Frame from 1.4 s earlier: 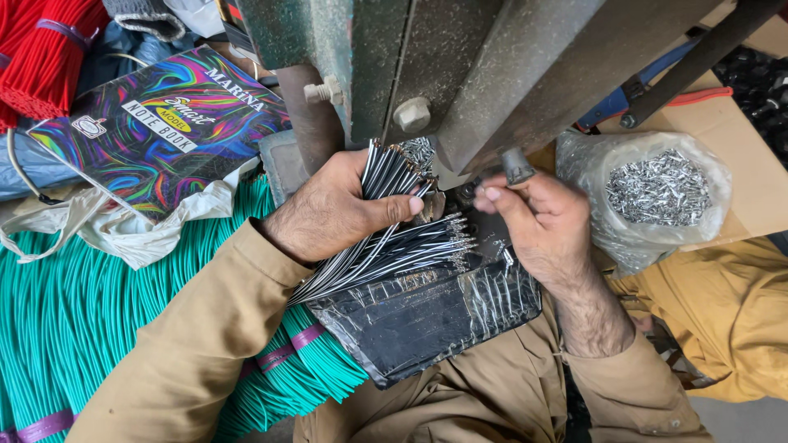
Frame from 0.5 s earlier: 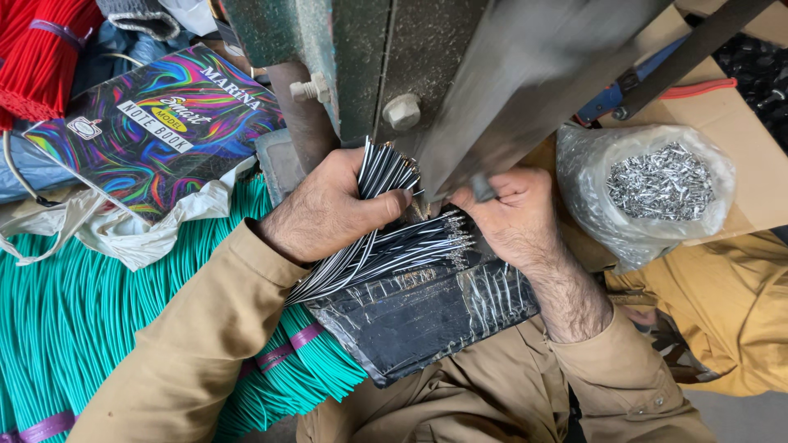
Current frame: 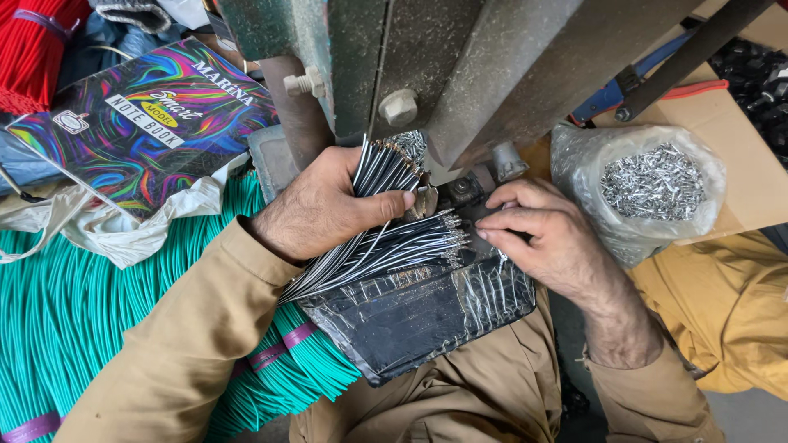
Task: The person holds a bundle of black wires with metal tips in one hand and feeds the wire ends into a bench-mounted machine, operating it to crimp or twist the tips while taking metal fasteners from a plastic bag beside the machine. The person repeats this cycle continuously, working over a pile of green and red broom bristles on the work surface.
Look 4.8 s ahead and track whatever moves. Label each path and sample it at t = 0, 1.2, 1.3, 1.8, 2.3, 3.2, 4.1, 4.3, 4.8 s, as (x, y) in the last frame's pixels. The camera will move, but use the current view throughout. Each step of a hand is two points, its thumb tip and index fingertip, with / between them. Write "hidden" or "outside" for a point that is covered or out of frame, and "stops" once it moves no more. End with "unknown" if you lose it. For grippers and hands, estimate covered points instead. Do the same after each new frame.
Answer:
left hand: (411, 204)/(409, 199) (405, 198)/(404, 194) (406, 199)/(407, 194) (413, 203)/(403, 202) (406, 198)/(405, 198) (416, 220)/(408, 202) (406, 198)/(409, 194) (405, 196)/(408, 188) (408, 203)/(407, 196)
right hand: (486, 236)/(481, 224) (448, 190)/(450, 191) (446, 192)/(445, 187) (486, 234)/(485, 223) (453, 189)/(450, 188) (491, 230)/(483, 219) (454, 185)/(455, 189) (444, 188)/(447, 188) (453, 208)/(448, 194)

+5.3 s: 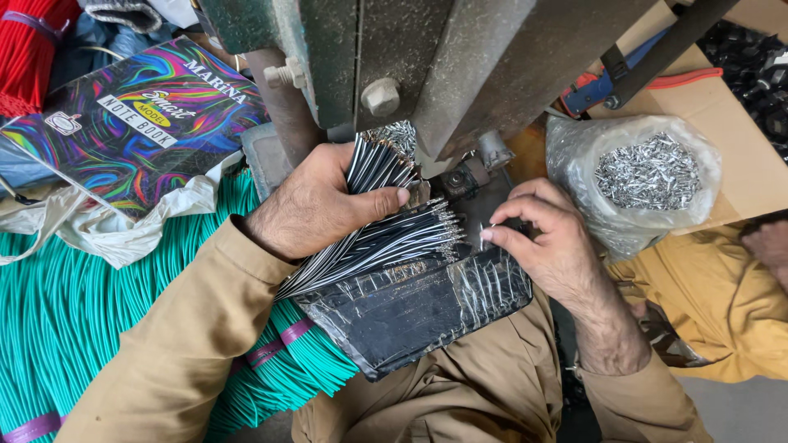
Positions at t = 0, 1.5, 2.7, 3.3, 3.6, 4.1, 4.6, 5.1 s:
right hand: (487, 238)/(498, 221) (455, 205)/(449, 193) (441, 184)/(440, 180) (468, 215)/(460, 205) (478, 237)/(478, 224) (450, 185)/(449, 180) (441, 183)/(441, 182) (512, 203)/(506, 196)

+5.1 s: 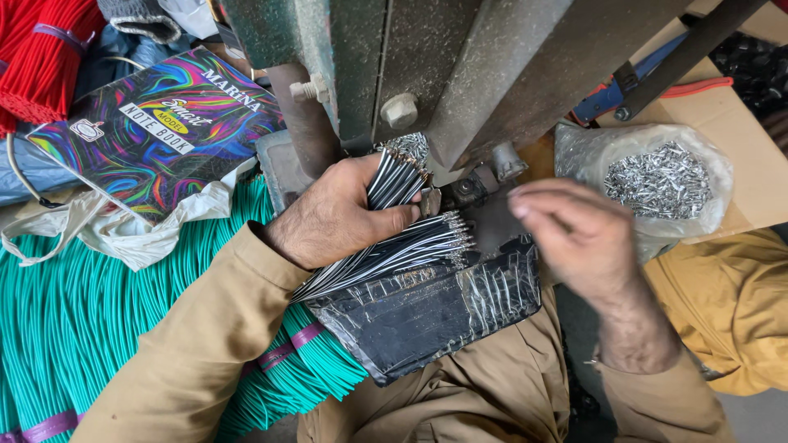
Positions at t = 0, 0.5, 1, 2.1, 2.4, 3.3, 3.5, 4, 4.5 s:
handful of small silver metal fasteners: hidden (631, 189) (656, 175) (496, 261) (496, 261) hidden hidden hidden hidden
left hand: (412, 220)/(410, 201) (413, 206)/(414, 193) (415, 203)/(415, 192) (411, 199)/(407, 199) (411, 206)/(412, 198) (406, 201)/(413, 192) (405, 201)/(406, 195) (425, 215)/(416, 203) (413, 207)/(416, 199)
right hand: (522, 211)/(516, 204) (621, 201)/(619, 176) (654, 169)/(652, 160) (522, 242)/(506, 223) (503, 237)/(505, 227) (449, 193)/(448, 192) (451, 192)/(451, 188) (485, 222)/(477, 210) (496, 233)/(507, 223)

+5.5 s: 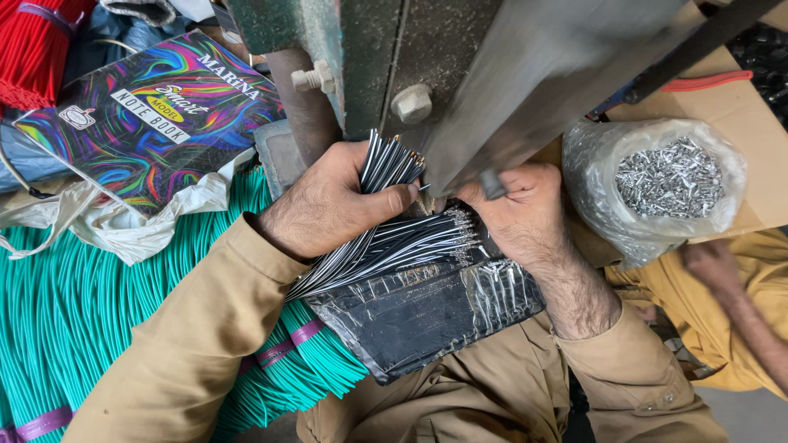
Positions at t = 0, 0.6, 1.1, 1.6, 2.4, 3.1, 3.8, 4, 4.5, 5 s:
left hand: (412, 197)/(415, 191) (416, 195)/(414, 195) (417, 198)/(420, 191) (412, 194)/(415, 191) (419, 197)/(419, 197) (419, 199)/(420, 192) (416, 198)/(422, 187) (413, 195)/(416, 188) (411, 194)/(415, 184) (426, 207)/(419, 193)
right hand: (457, 186)/(460, 185) (494, 235)/(494, 216) (480, 191)/(472, 182) (459, 185)/(459, 186) (519, 229)/(512, 214) (523, 214)/(511, 198) (501, 190)/(501, 181) (472, 185)/(468, 181) (458, 186)/(459, 181) (483, 203)/(477, 192)

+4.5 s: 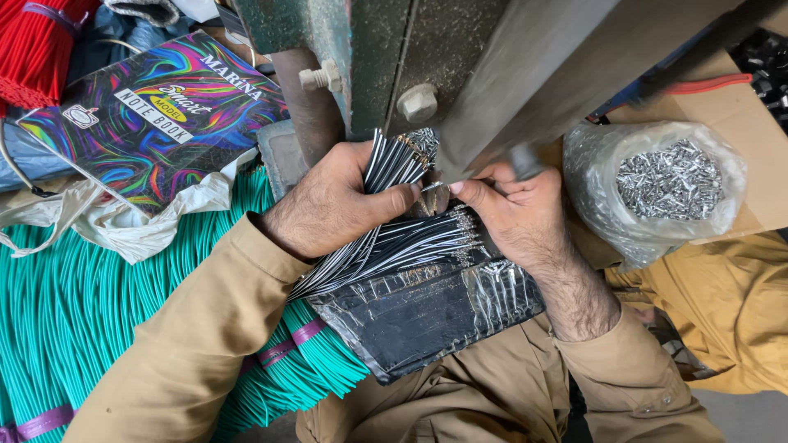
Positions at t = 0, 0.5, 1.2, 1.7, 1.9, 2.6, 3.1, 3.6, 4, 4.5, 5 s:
left hand: (412, 196)/(417, 186) (428, 208)/(420, 195) (423, 199)/(421, 192) (415, 193)/(420, 185) (416, 193)/(418, 190) (426, 206)/(421, 195) (421, 203)/(419, 191) (418, 195)/(420, 190) (418, 195)/(418, 195) (423, 203)/(423, 196) (420, 195)/(416, 195)
right hand: (459, 188)/(460, 183) (484, 205)/(479, 194) (512, 211)/(511, 201) (464, 181)/(461, 180) (458, 186)/(455, 174) (476, 213)/(471, 199) (508, 232)/(506, 221) (475, 186)/(470, 179) (458, 185)/(457, 185) (490, 222)/(483, 208) (488, 189)/(480, 183)

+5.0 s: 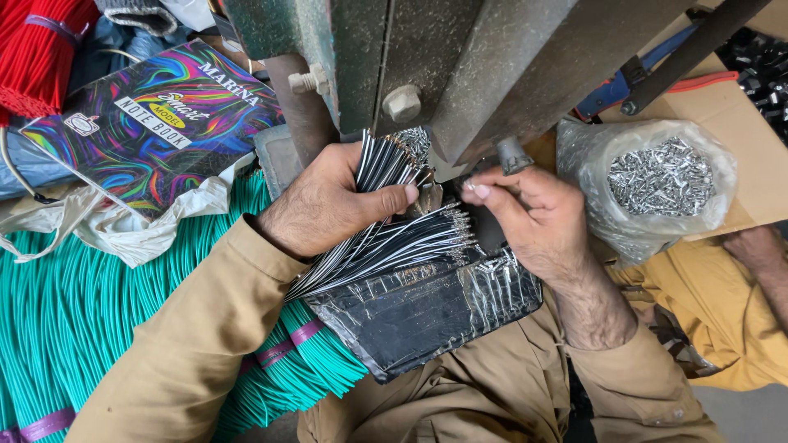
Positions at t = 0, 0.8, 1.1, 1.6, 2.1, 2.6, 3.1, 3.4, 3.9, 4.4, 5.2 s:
right hand: (483, 189)/(475, 183) (450, 186)/(450, 185) (477, 220)/(470, 208) (488, 241)/(489, 225) (497, 220)/(499, 211) (485, 196)/(481, 187) (451, 185)/(450, 182) (453, 187)/(452, 189) (514, 234)/(507, 219) (516, 232)/(509, 215) (512, 193)/(509, 190)

